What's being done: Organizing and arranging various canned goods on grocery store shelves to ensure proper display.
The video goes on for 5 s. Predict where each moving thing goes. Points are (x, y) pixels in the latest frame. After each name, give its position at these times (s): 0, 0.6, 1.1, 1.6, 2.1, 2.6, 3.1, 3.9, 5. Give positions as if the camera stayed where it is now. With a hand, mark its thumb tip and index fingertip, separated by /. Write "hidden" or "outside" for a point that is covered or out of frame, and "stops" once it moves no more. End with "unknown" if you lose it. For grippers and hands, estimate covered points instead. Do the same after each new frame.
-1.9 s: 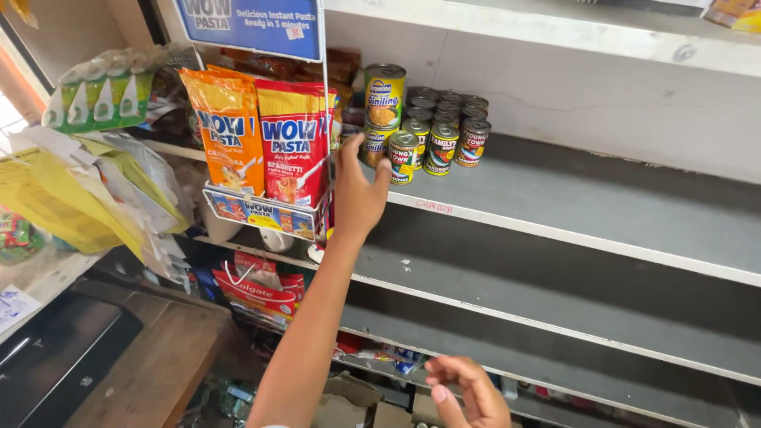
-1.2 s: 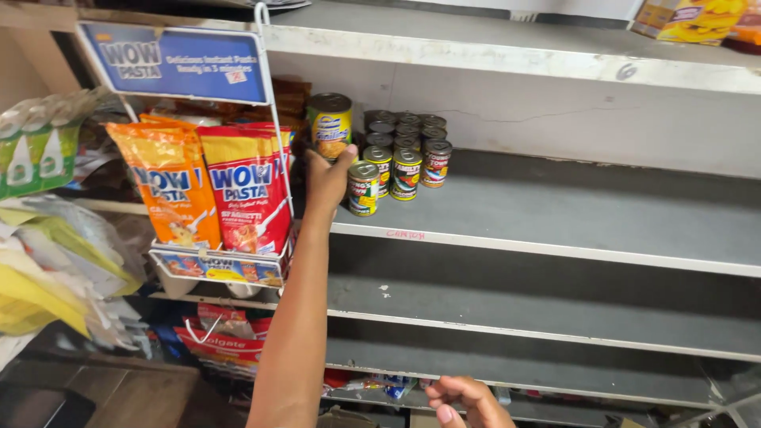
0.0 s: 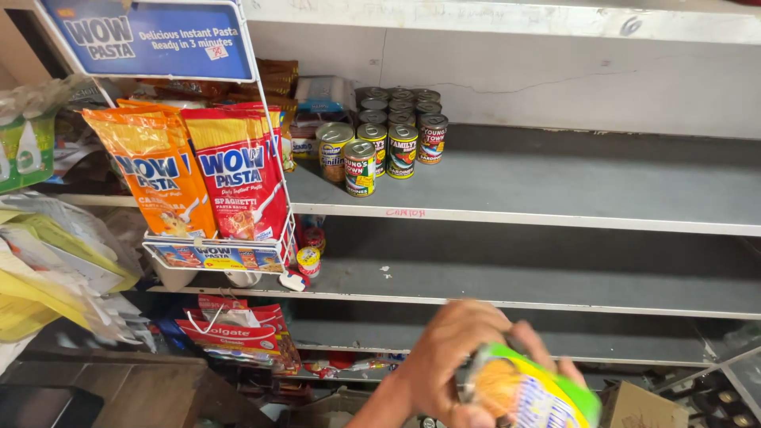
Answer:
yellow-green Argentina Giniling can: (529, 392) (566, 415) outside outside outside outside outside outside outside
yellow-green Argentina Giniling can: (334, 152) (337, 132) (336, 152) (549, 319) outside outside outside outside outside
left hand: (475, 395)/(473, 321) (339, 155)/(334, 129) (361, 164)/(349, 164) (545, 344)/(492, 270) outside outside outside outside outside

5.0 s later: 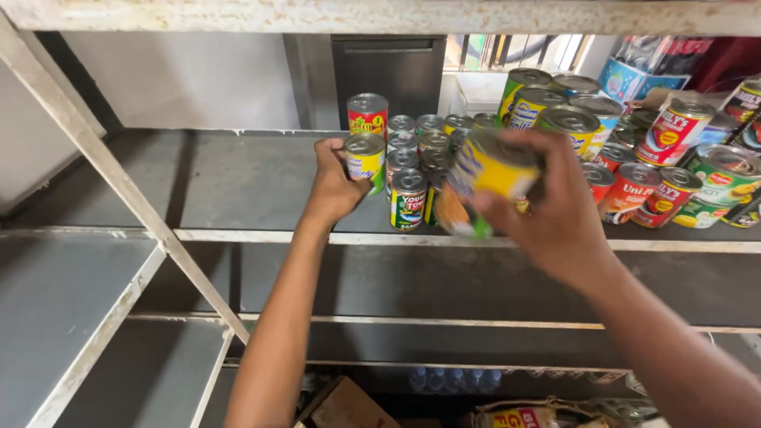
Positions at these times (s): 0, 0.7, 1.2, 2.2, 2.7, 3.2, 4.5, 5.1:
yellow-green Argentina Giniling can: (487, 181) (363, 105) (360, 101) (345, 127) (345, 127) (345, 127) hidden hidden
yellow-green Argentina Giniling can: (364, 162) (366, 155) (367, 152) (354, 157) (342, 179) (342, 179) hidden hidden
left hand: (369, 177)/(345, 142) (359, 168)/(339, 141) (359, 167)/(339, 126) (359, 180)/(327, 132) outside/(357, 413) outside outside unknown
right hand: (475, 201)/(512, 141) (355, 115)/(368, 77) (351, 110)/(365, 73) (482, 326)/(502, 279) outside outside outside unknown

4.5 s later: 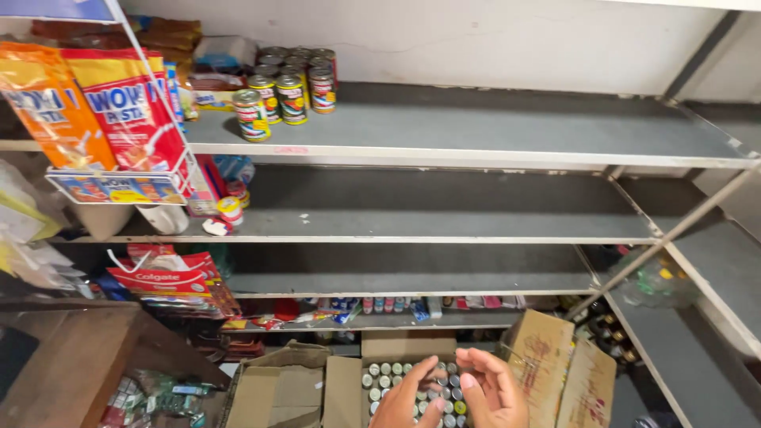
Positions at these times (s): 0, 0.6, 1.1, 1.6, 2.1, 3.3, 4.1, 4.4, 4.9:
black-yellow Family's sardine can: (265, 99) (265, 99) (265, 99) (265, 99) (265, 99) (278, 92) (277, 97) (276, 96) (294, 85)
black-yellow Family's sardine can: (291, 100) (291, 100) (291, 100) (290, 86) (296, 86) (298, 75) (296, 81) (296, 79) (318, 71)
left hand: (440, 401)/(431, 358) (281, 131)/(226, 94) (277, 117)/(244, 101) (272, 117)/(254, 97) (270, 119)/(259, 98) (269, 117)/(265, 103) (267, 117)/(260, 102) (266, 115)/(258, 100) (271, 119)/(251, 102)
right hand: (468, 379)/(475, 353) (375, 259)/(380, 236) (301, 133)/(305, 104) (277, 98)/(293, 76) (290, 99)/(286, 77) (268, 100)/(287, 71) (270, 104)/(288, 82) (267, 105)/(288, 81) (282, 91)/(304, 73)

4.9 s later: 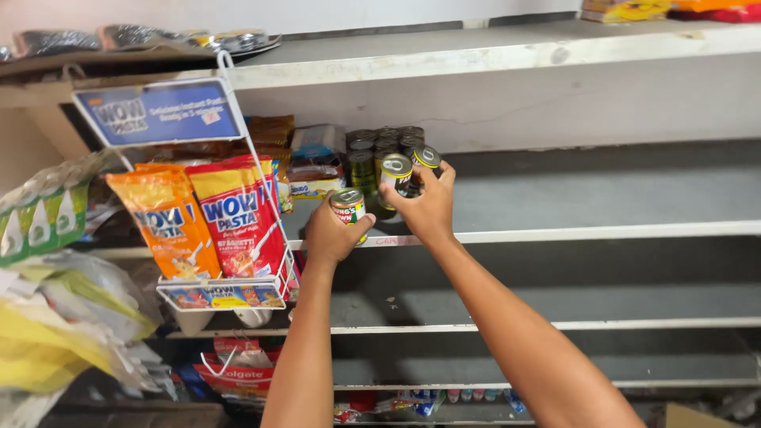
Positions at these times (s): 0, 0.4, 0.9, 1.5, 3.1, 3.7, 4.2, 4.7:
green Young's Town sardine can: (348, 215) (353, 211) (465, 305) outside outside outside outside outside
black-yellow Family's sardine can: (396, 180) (520, 314) outside outside outside outside hidden outside
black-yellow Family's sardine can: (426, 165) (518, 276) outside outside outside outside outside outside
left hand: (373, 217)/(350, 200) (376, 213)/(341, 201) (486, 326)/(469, 289) outside outside outside outside outside
right hand: (387, 189)/(408, 167) (536, 321)/(535, 287) outside outside outside unknown

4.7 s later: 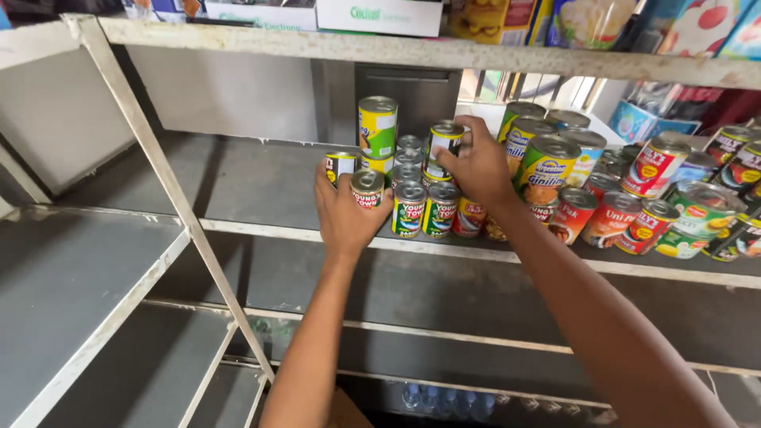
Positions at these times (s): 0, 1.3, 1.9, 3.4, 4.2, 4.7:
green Young's Town sardine can: (367, 194) (397, 147) (402, 162) (400, 143) stops
black-yellow Family's sardine can: (445, 150) hidden hidden (436, 166) stops
black-yellow Family's sardine can: (342, 169) (311, 178) (315, 180) (397, 188) (406, 190) (406, 190)
left hand: (390, 195)/(346, 166) (363, 193)/(345, 173) (350, 196)/(346, 173) (410, 214)/(382, 189) (417, 232)/(389, 205) (416, 253)/(366, 229)
right hand: (435, 154)/(454, 124) (390, 142)/(401, 125) (399, 152)/(407, 140) (443, 217)/(446, 207) (470, 294)/(473, 266) (485, 308)/(496, 273)

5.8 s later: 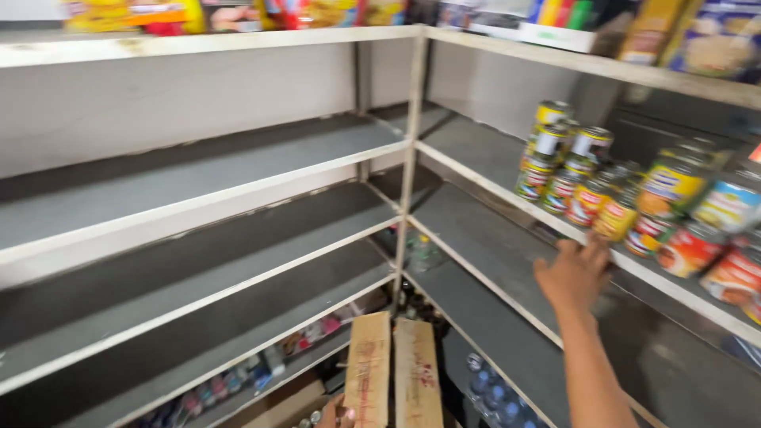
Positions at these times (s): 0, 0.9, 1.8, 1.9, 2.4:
left hand: (346, 408)/(332, 388) outside outside outside outside
right hand: (538, 264)/(561, 247) (237, 320)/(246, 286) outside outside outside

